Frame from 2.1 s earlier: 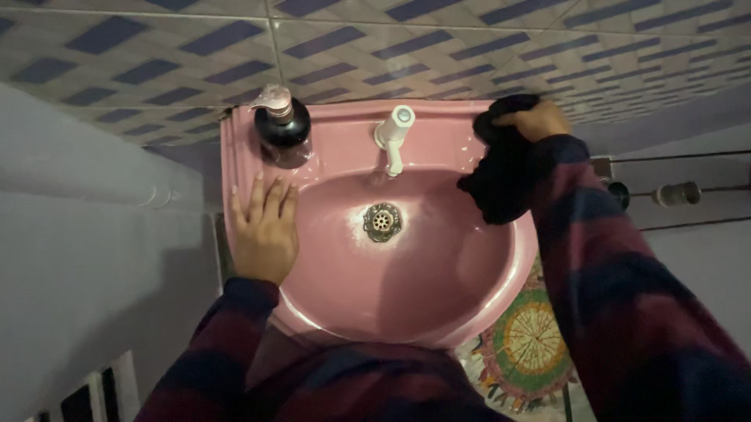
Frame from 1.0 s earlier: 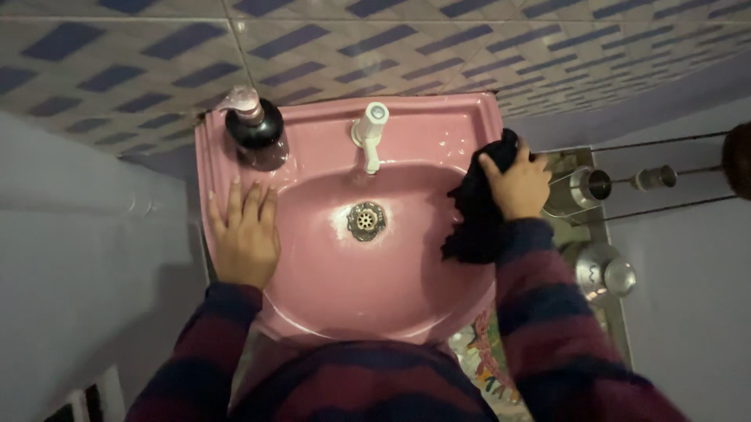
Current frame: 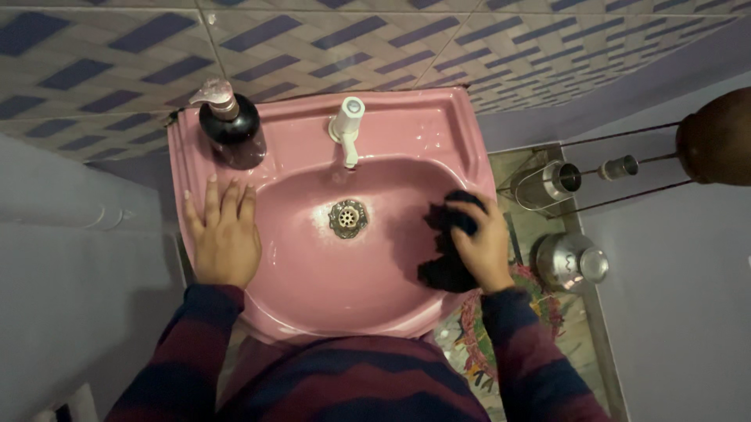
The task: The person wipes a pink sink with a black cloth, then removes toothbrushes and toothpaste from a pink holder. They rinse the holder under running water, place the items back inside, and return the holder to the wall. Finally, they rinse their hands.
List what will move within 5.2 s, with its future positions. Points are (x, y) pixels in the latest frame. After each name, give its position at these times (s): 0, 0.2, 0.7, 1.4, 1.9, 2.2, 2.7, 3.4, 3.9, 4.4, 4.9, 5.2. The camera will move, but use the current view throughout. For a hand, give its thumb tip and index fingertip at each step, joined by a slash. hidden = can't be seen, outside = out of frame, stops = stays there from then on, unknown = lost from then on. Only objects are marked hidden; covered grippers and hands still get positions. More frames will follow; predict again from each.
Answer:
black cloth: (451, 246) (442, 179) (393, 135) (370, 145) (361, 138) (356, 137) (382, 132) (280, 150) (292, 153) (267, 162) (261, 190) (224, 185)
dark soap pump bottle: (231, 128) (231, 128) (231, 128) (241, 119) (442, 102) (445, 105) (438, 109) stops
left hand: (249, 221)/(248, 187) (254, 218)/(252, 187) (253, 220)/(246, 191) (273, 142)/(211, 93) (447, 130)/(430, 66) (447, 131)/(435, 76) (371, 127)/(377, 101) (257, 147)/(260, 119) (305, 192)/(280, 135) (248, 182)/(225, 147) (252, 211)/(248, 199) (175, 186)/(174, 169)
right hand: (456, 229)/(453, 205) (455, 162)/(467, 129) (377, 158)/(383, 126) (375, 185)/(357, 152) (365, 173)/(371, 145) (362, 185)/(370, 159) (374, 185)/(369, 146) (288, 171)/(300, 117) (300, 155)/(309, 126) (254, 182)/(237, 145) (279, 214)/(247, 177) (227, 177)/(204, 126)

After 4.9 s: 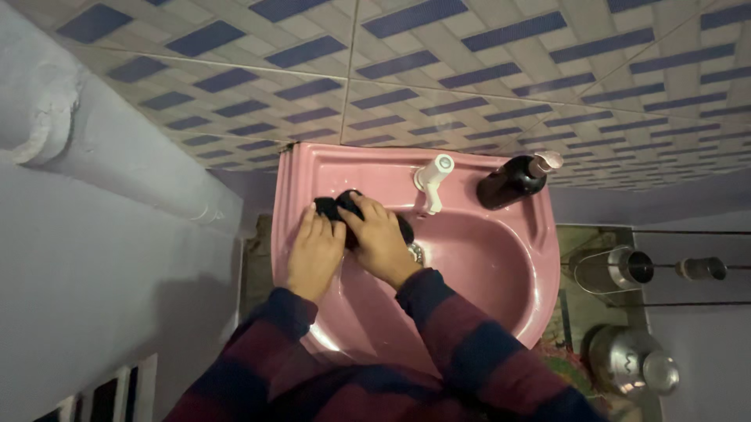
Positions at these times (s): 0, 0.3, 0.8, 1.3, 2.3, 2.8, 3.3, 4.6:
black cloth: (347, 218) (327, 210) (329, 193) (319, 209) (312, 242) (337, 248) (317, 195) (318, 170)
left hand: (335, 235)/(333, 223) (286, 202)/(289, 188) (307, 167)/(280, 153) (305, 220)/(279, 198) (304, 264)/(284, 239) (303, 261)/(298, 240) (313, 184)/(305, 143) (314, 194)/(296, 142)
right hand: (357, 243)/(340, 205) (332, 204)/(330, 161) (313, 208)/(306, 160) (327, 243)/(311, 201) (338, 255)/(315, 225) (347, 253)/(344, 199) (315, 216)/(321, 145) (322, 210)/(319, 156)

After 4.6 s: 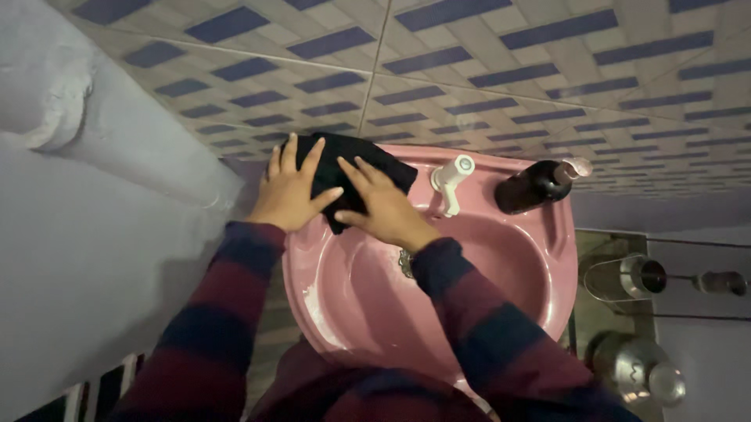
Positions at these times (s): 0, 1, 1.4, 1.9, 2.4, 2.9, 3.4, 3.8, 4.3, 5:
black cloth: (340, 171) (345, 186) (358, 184) (368, 196) (331, 237) (334, 313) (437, 368) (539, 346) (559, 266) (570, 220)
left hand: (335, 195)/(319, 140) (331, 188)/(324, 157) (351, 199)/(351, 165) (354, 211)/(360, 174) (318, 267)/(315, 230) (336, 346)/(336, 311) (423, 398)/(433, 350) (513, 378)/(540, 338) (549, 293)/(573, 263) (567, 263)/(582, 223)
right hand: (343, 213)/(344, 157) (351, 209)/(339, 175) (379, 214)/(368, 180) (387, 230)/(381, 184) (354, 266)/(334, 233) (368, 340)/(347, 313) (452, 405)/(446, 367) (547, 383)/(558, 346) (573, 284)/(582, 251) (575, 203)/(581, 180)

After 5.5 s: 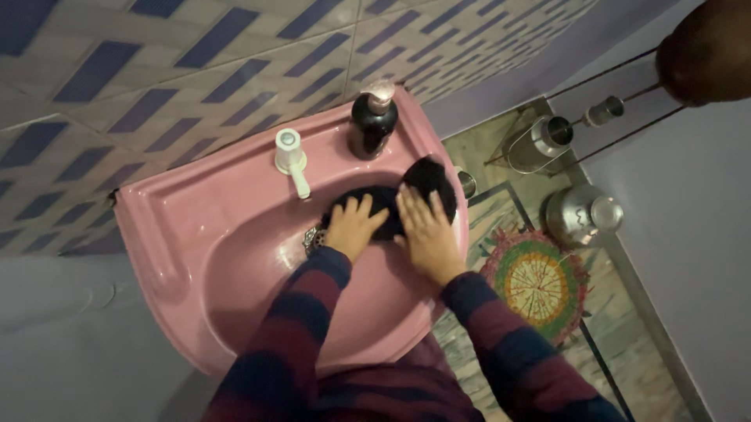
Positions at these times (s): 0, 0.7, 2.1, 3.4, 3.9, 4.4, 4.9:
black cloth: (393, 205) (296, 268) (300, 337) (367, 312) (350, 215) (256, 270) (313, 239)
left hand: (370, 224)/(388, 207) (269, 286)/(275, 271) (266, 354)/(280, 340) (348, 342)/(359, 312) (339, 224)/(342, 219) (236, 298)/(241, 277) (296, 240)/(292, 216)
right hand: (404, 233)/(407, 194) (301, 309)/(298, 262) (314, 362)/(303, 348) (400, 315)/(390, 298) (385, 216)/(379, 198) (278, 287)/(251, 254) (350, 199)/(352, 198)

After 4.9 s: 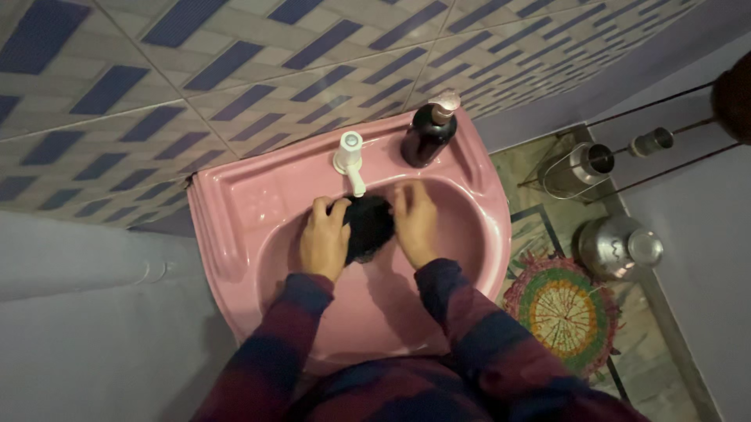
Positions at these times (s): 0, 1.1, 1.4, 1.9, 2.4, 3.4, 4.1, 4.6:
black cloth: (364, 226) (314, 238) (251, 241) (260, 227) (258, 200) (245, 183) (249, 206) (249, 206)
left hand: (347, 225)/(346, 202) (284, 226)/(271, 217) (237, 230)/(225, 207) (264, 226)/(251, 187) (297, 238)/(318, 214) (278, 202)/(278, 176) (557, 186)/(606, 112) unknown
right hand: (399, 193)/(401, 192) (315, 268)/(300, 218) (266, 264)/(270, 199) (317, 218)/(309, 180) (359, 232)/(352, 202) (369, 221)/(356, 183) (618, 186)/(644, 125) unknown

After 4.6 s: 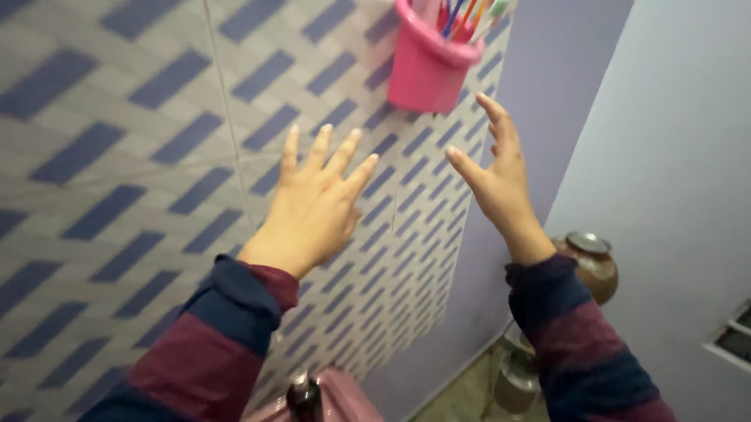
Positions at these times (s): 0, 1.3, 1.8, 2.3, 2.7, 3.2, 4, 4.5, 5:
pink toothbrush holder: (432, 61) (394, 186) outside outside outside outside outside outside outside
bunch of toothbrushes, toothpaste and comb: (460, 16) (408, 112) (303, 419) outside outside outside outside outside outside
left hand: (353, 211)/(372, 155) (325, 160)/(313, 132) outside/(266, 419) outside outside outside outside outside outside
right hand: (450, 154)/(483, 102) (389, 228)/(421, 156) outside outside outside outside outside outside outside

